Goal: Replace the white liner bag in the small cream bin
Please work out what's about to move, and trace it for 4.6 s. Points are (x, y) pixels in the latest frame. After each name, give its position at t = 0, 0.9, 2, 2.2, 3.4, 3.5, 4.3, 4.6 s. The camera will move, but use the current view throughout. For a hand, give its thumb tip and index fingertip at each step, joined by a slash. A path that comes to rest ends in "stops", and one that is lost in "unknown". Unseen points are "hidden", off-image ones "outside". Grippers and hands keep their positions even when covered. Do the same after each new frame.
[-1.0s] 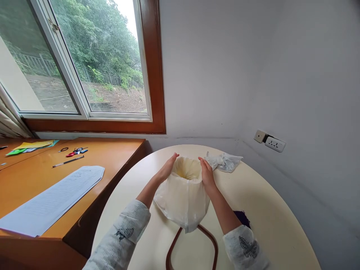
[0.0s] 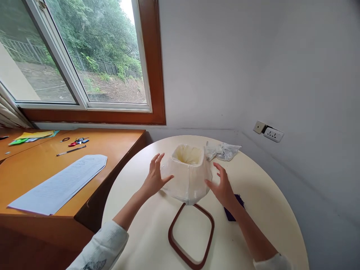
brown square rim ring: (191, 234) (190, 241) (205, 175) (204, 179) (214, 210) (214, 215) (204, 213) (207, 212)
dark purple cloth: (235, 208) (235, 208) (245, 206) (243, 207) (227, 186) (230, 186) (222, 193) (220, 194)
left hand: (172, 175)/(165, 156) (181, 216)/(177, 223) (208, 182)/(201, 186) (204, 189)/(198, 195) (217, 212)/(207, 220) (214, 223)/(204, 228) (188, 188)/(183, 209) (185, 185)/(186, 208)
right hand: (207, 180)/(212, 166) (216, 222)/(215, 228) (251, 202)/(247, 200) (249, 202)/(245, 198) (229, 179)/(221, 181) (232, 176)/(225, 185) (222, 175)/(223, 190) unknown

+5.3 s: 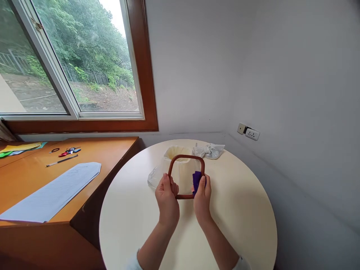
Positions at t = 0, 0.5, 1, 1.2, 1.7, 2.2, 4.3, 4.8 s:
brown square rim ring: (186, 176) (191, 175) (175, 154) (175, 153) (182, 153) (180, 148) (180, 155) (180, 155)
dark purple cloth: (197, 181) (196, 193) (231, 190) (233, 191) (228, 183) stops
left hand: (168, 172)/(171, 188) (178, 175)/(181, 189) (166, 148)/(163, 153) (163, 147)/(162, 151) (171, 145)/(171, 149) (171, 141)/(168, 137) unknown
right hand: (204, 176)/(196, 177) (202, 182)/(196, 181) (230, 180)/(227, 177) (233, 183)/(230, 180) (206, 155)/(205, 146) (194, 146)/(192, 144) (191, 156)/(192, 149) (190, 155)/(192, 148)

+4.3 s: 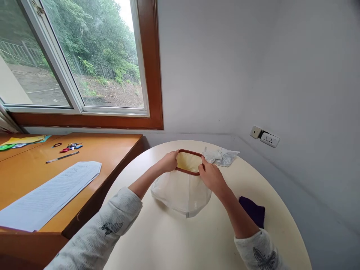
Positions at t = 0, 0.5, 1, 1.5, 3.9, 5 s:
small cream bin: (188, 176) (188, 176) (188, 176) (188, 176) (186, 193) (252, 171)
white liner bag: (182, 191) (182, 191) (182, 191) (182, 191) (190, 208) (241, 179)
brown square rim ring: (188, 162) (189, 163) (190, 162) (189, 164) (185, 178) (257, 155)
right hand: (202, 165)/(203, 156) (201, 164)/(203, 155) (202, 156)/(201, 150) (202, 162)/(196, 154) (218, 189)/(210, 171) (251, 164)/(253, 162)

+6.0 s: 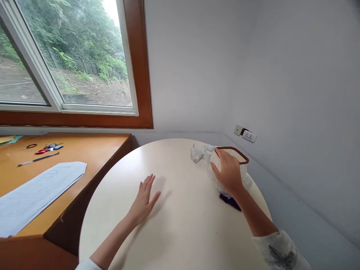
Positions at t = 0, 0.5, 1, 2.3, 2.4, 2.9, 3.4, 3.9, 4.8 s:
small cream bin: (232, 169) (230, 169) (230, 169) (230, 169) (230, 169) (230, 169) (230, 169) (230, 169) (205, 175)
white liner bag: (225, 174) (228, 175) (228, 175) (228, 175) (228, 175) (228, 175) (228, 175) (228, 175) (195, 183)
brown square rim ring: (232, 155) (231, 155) (231, 155) (231, 155) (231, 155) (231, 155) (231, 155) (231, 155) (207, 164)
left hand: (159, 191)/(156, 176) (166, 218)/(168, 194) unknown
right hand: (212, 163)/(215, 151) (183, 214)/(182, 194) unknown

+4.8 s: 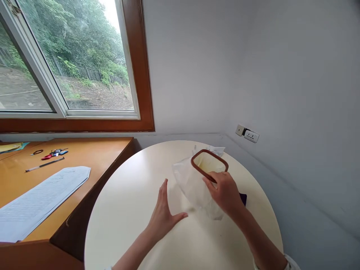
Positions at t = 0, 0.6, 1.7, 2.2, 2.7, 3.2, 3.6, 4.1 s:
small cream bin: (207, 177) (182, 186) (171, 187) stops
white liner bag: (197, 185) (178, 194) (179, 195) (177, 197) (176, 199) (175, 201) (176, 201) (174, 171)
brown square rim ring: (209, 166) (182, 177) (225, 157) (225, 172) (222, 172) (226, 178) stops
left hand: (184, 210)/(166, 180) (182, 199)/(163, 179) (176, 201)/(153, 179) unknown
right hand: (205, 178)/(207, 182) (182, 193)/(181, 197) (219, 168)/(218, 169) (219, 174)/(220, 179) (215, 178)/(216, 180) (198, 180)/(196, 190) (195, 181)/(193, 182) (203, 159)/(200, 153)

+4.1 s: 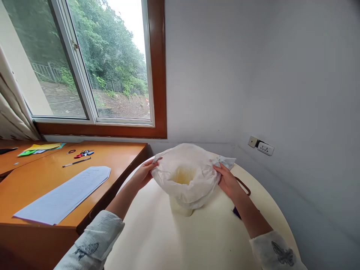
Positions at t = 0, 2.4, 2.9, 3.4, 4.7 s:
small cream bin: (183, 191) (192, 187) (202, 187) (202, 187) (198, 179)
white liner bag: (185, 176) hidden (155, 183) hidden (149, 181)
right hand: (213, 166)/(211, 161) (196, 195)/(200, 196) (206, 196)/(210, 195) (207, 196)/(210, 195) (205, 192)/(214, 176)

